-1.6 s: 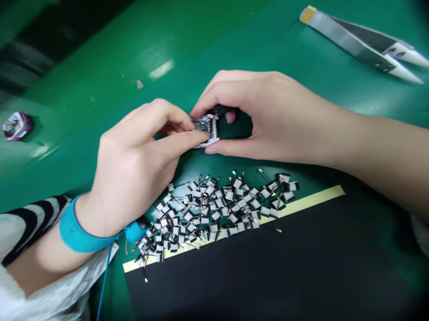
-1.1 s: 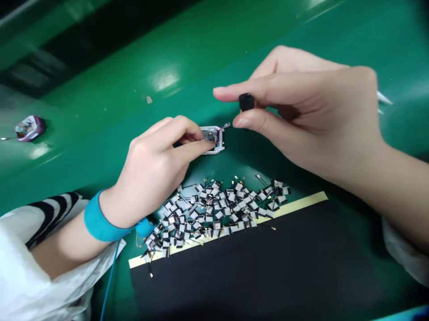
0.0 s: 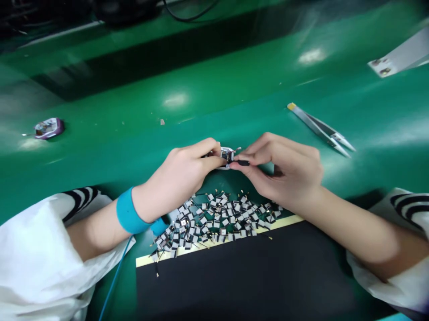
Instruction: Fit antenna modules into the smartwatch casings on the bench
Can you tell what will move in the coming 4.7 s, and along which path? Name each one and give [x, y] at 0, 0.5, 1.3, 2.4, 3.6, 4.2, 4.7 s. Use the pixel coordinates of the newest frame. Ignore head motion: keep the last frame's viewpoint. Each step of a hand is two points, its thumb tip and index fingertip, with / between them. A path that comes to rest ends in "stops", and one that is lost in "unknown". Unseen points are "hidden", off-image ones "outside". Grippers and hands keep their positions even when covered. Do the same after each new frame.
black plastic pry tool: [240, 162] [236, 161] [265, 138] [259, 142] [258, 142] [250, 143] [250, 144]
left hand: [216, 163]/[223, 168] [207, 164]/[221, 167] [216, 162]/[228, 162] [221, 164]/[227, 165] [218, 160]/[230, 163] stops
right hand: [235, 168]/[252, 177] [232, 164]/[248, 173] [259, 142]/[283, 142] [254, 144]/[276, 148] [257, 142]/[282, 145] [247, 144]/[262, 145] [247, 145]/[261, 146]

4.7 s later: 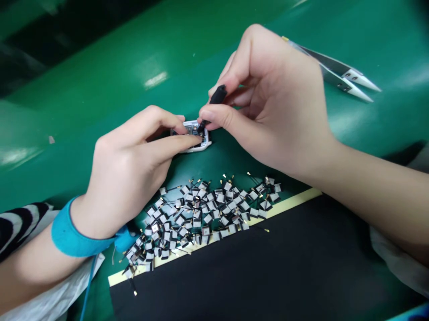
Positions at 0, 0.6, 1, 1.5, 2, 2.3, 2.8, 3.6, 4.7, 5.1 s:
white smartwatch casing: [192, 136] [187, 137] [186, 139] [183, 140] [178, 143] [176, 145] [174, 142] [169, 148] [159, 142] [150, 136]
black plastic pry tool: [212, 106] [213, 110] [210, 115] [207, 123] [208, 127] [206, 130] [211, 97] hidden hidden hidden
left hand: [181, 139]/[201, 139] [183, 139]/[198, 142] [186, 140]/[199, 144] [186, 140]/[196, 146] [181, 142]/[194, 146] [180, 142]/[196, 146] [183, 144]/[198, 137] [180, 161]/[183, 93] [182, 160]/[165, 87] [180, 156]/[152, 84]
right hand: [211, 110]/[229, 103] [207, 121]/[238, 110] [206, 122]/[232, 113] [200, 126]/[225, 133] [206, 120]/[231, 138] [198, 128]/[227, 140] [204, 104]/[237, 103] [191, 139]/[190, 139] [183, 119]/[185, 129] [169, 119]/[171, 123]

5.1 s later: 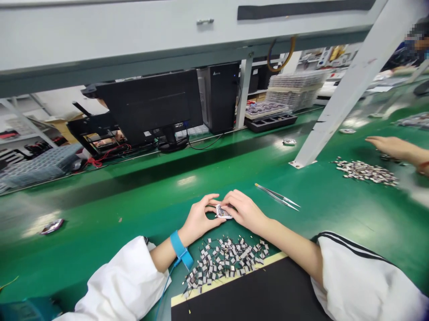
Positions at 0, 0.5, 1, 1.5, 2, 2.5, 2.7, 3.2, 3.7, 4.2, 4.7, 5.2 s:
white smartwatch casing: [224, 211] [223, 212] [221, 213] [217, 210] [212, 210] [216, 207] [188, 188] [169, 195] stops
left hand: [225, 221]/[220, 197] [226, 222]/[220, 204] [224, 222]/[217, 205] [224, 222]/[216, 205] [223, 221]/[216, 206] [221, 215]/[213, 201] [191, 191]/[184, 185] [209, 225]/[201, 226] [210, 213]/[195, 215] [212, 229]/[209, 228] [216, 242]/[222, 232] [214, 317]/[213, 238]
right hand: [223, 207]/[222, 208] [222, 208]/[224, 209] [222, 211]/[222, 213] [217, 208]/[220, 209] [216, 207]/[221, 209] [235, 199]/[227, 199] [259, 187]/[254, 183] [239, 190]/[241, 187] [239, 192]/[242, 190] [242, 192]/[243, 193] [242, 194]/[242, 191] [255, 277]/[234, 232]

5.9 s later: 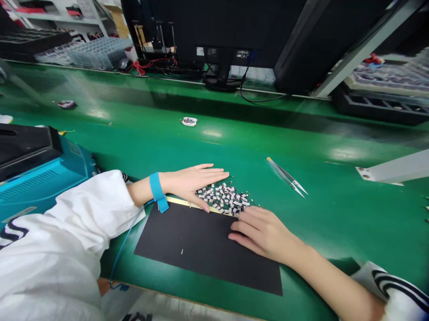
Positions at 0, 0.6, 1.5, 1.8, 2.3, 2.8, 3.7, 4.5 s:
black plastic pry tool: hidden hidden hidden [296, 239] [284, 231] [283, 231] [291, 240] [296, 240]
pile of small antenna modules: [223, 199] [216, 189] stops
left hand: [211, 212]/[231, 176] [237, 250]/[253, 268] [278, 216]/[276, 207] [275, 228]/[272, 224] [268, 215]/[270, 217] [262, 217]/[269, 219] [262, 228]/[268, 232] [258, 213]/[269, 220]
right hand: [233, 236]/[234, 230] [413, 174]/[392, 171] [272, 216]/[267, 215] [273, 227]/[278, 229] [281, 238]/[276, 236] [281, 238]/[278, 232] [283, 235]/[278, 237] [285, 235]/[276, 235]

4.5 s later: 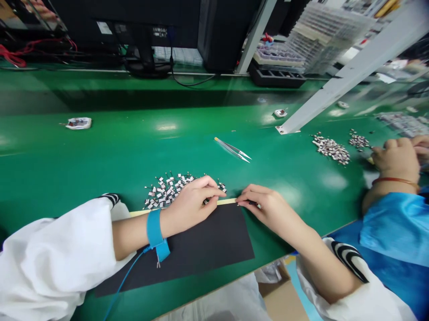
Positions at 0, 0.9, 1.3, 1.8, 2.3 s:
black plastic pry tool: [251, 202] [249, 199] [241, 206] [241, 207] [238, 208]
left hand: [216, 195]/[227, 196] [220, 196]/[229, 189] [221, 198]/[226, 189] [222, 200]/[225, 187] [222, 202]/[225, 190]
right hand: [243, 202]/[237, 205] [232, 197]/[232, 197] [225, 200]/[226, 201] [222, 199]/[224, 201] [221, 200]/[224, 205]

